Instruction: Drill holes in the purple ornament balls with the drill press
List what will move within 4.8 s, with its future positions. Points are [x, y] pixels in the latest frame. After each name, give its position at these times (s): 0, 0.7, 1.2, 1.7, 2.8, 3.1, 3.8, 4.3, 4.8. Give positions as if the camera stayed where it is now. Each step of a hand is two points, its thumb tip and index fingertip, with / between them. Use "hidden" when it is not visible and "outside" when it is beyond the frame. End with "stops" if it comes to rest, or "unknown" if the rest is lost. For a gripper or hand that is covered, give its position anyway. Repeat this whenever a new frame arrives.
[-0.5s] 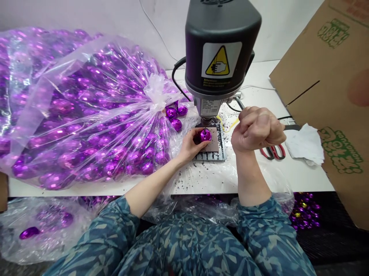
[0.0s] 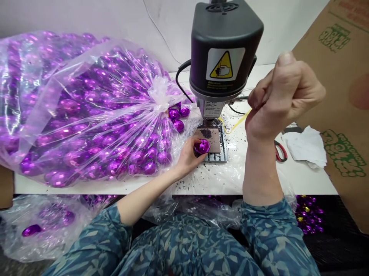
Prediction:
purple ornament ball: [203, 146] [205, 203] hidden hidden hidden hidden hidden hidden hidden
purple ornament ball: [179, 125] [184, 123] [197, 135] [200, 133] [208, 137] [208, 137] [208, 137] [203, 142] [202, 213]
left hand: [205, 153]/[201, 144] [185, 129]/[188, 121] [197, 132]/[195, 128] [201, 135]/[197, 126] [212, 143]/[205, 131] [212, 143]/[205, 131] [212, 143]/[205, 132] [208, 152]/[204, 140] [176, 125]/[181, 120]
right hand: [301, 39]/[265, 97] [302, 24]/[272, 82] [303, 32]/[271, 84] [306, 32]/[273, 85] [304, 47]/[269, 95] [295, 70]/[266, 114] [261, 117]/[258, 134] [304, 26]/[268, 90] [311, 26]/[271, 87]

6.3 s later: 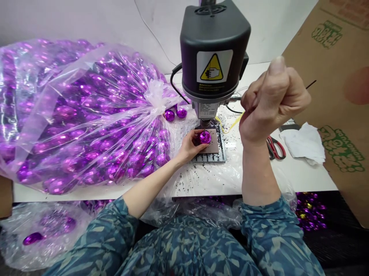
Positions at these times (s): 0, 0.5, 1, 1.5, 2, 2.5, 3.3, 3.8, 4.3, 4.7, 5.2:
purple ornament ball: [205, 138] [205, 137] [204, 138] [205, 138] [204, 173] [204, 173] hidden hidden hidden hidden hidden
purple ornament ball: [182, 113] [182, 113] [182, 113] [182, 113] [182, 113] [183, 112] [198, 135] [205, 139] stops
left hand: [209, 144]/[203, 132] [209, 145]/[203, 132] [208, 145]/[202, 132] [208, 145]/[202, 132] [200, 155]/[199, 147] [187, 115]/[188, 111] [202, 139]/[196, 130] [209, 145]/[203, 132] stops
right hand: [294, 54]/[261, 104] [275, 83]/[261, 121] [258, 110]/[256, 131] [259, 105]/[254, 131] [286, 39]/[258, 90] [286, 45]/[261, 98] [299, 53]/[261, 98] [287, 52]/[262, 96] [274, 84]/[256, 120] [257, 112]/[252, 131] [273, 72]/[256, 114]

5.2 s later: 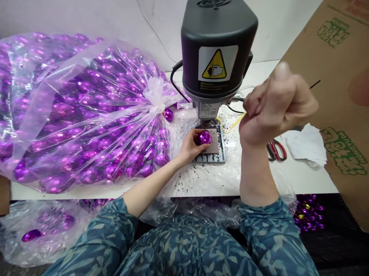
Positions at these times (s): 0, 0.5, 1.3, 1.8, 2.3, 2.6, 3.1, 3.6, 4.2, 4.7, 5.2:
purple ornament ball: [205, 138] [201, 181] [201, 181] [201, 181] [201, 181] [201, 181] hidden hidden hidden hidden hidden
purple ornament ball: [168, 115] [168, 115] [196, 137] [201, 138] [205, 138] [205, 138] [205, 138] [205, 138] [198, 191] hidden hidden
drill press feed lever: [239, 99] [239, 95] [241, 97] [242, 97] [241, 98] [240, 100] [239, 103] [238, 106] [239, 93] [240, 94] [237, 96]
left hand: [209, 144]/[202, 132] [192, 140]/[193, 137] [196, 140]/[195, 130] [203, 140]/[201, 131] [208, 142]/[204, 131] [209, 142]/[203, 131] [209, 142]/[203, 131] [209, 143]/[203, 132] [191, 140]/[192, 136] unknown
right hand: [280, 71]/[260, 115] [292, 39]/[265, 98] [301, 46]/[264, 100] [312, 49]/[267, 100] [315, 50]/[266, 102] [302, 61]/[264, 109] [271, 101]/[258, 129] [256, 118]/[256, 138] [294, 30]/[265, 91] [296, 36]/[263, 94] [292, 36]/[264, 95]

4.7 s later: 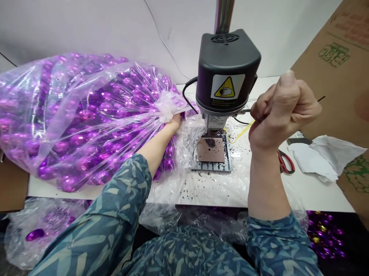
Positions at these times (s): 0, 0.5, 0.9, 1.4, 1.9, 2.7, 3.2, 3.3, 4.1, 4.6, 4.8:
large clear bag of purple balls: [98, 123] [98, 123] [98, 123] [94, 131] [86, 119] [90, 118] [86, 122] [82, 126] [74, 131] [88, 126] [102, 126]
drill press feed lever: [246, 110] [244, 111] [244, 111] [240, 110] [242, 112] [243, 114] [244, 112] [244, 112] [242, 114] [242, 112] [238, 117]
right hand: [293, 69]/[267, 111] [289, 69]/[268, 112] [284, 68]/[267, 110] [284, 65]/[269, 109] [293, 58]/[269, 108] [286, 62]/[266, 105] [291, 57]/[261, 101] [281, 59]/[255, 88] [294, 62]/[269, 108] [321, 64]/[280, 107] [285, 83]/[279, 103]

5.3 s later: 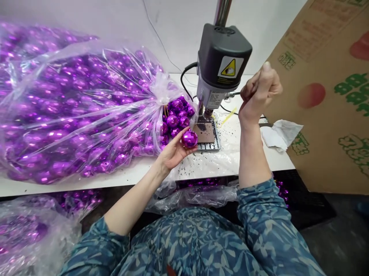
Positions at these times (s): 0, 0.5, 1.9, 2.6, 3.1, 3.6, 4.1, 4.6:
purple ornament ball: [189, 140] [192, 133] [205, 126] [206, 127] [206, 127] [205, 126] [206, 127] [201, 186]
left hand: [185, 130]/[191, 130] [188, 128]/[186, 128] [203, 132]/[199, 122] [207, 134]/[201, 125] [207, 134]/[202, 125] [207, 134]/[202, 125] [207, 135]/[201, 126] [188, 123]/[190, 121]
right hand: [271, 62]/[255, 90] [272, 71]/[248, 96] [269, 70]/[252, 97] [266, 72]/[251, 97] [262, 85]/[251, 111] [253, 99]/[247, 117] [267, 73]/[251, 103] [271, 56]/[254, 87]

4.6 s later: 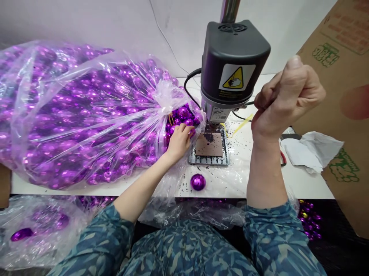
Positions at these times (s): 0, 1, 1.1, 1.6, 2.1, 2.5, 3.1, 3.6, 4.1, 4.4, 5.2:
purple ornament ball: [190, 130] [209, 137] [211, 139] [212, 142] [212, 141] [212, 141] [202, 183] [214, 216] hidden hidden hidden
purple ornament ball: hidden hidden hidden hidden hidden hidden hidden [189, 129] [202, 140] [196, 136] [209, 140]
drill press feed lever: [250, 103] [251, 105] [251, 105] [250, 107] [247, 111] [247, 112] [251, 103] stops
left hand: [193, 134]/[195, 132] [209, 142]/[206, 132] [210, 144]/[207, 133] [212, 148]/[208, 136] [213, 149]/[208, 135] [213, 149]/[207, 136] [206, 181]/[208, 170] [191, 138]/[192, 125] [204, 135]/[202, 131] [200, 136]/[196, 129] [211, 146]/[207, 134]
right hand: [299, 59]/[271, 99] [302, 63]/[276, 99] [302, 62]/[276, 99] [297, 82]/[272, 118] [270, 117]/[262, 136] [262, 126]/[260, 141] [311, 53]/[276, 94] [313, 56]/[277, 95] [311, 58]/[277, 97] [314, 61]/[276, 97] [315, 60]/[275, 97]

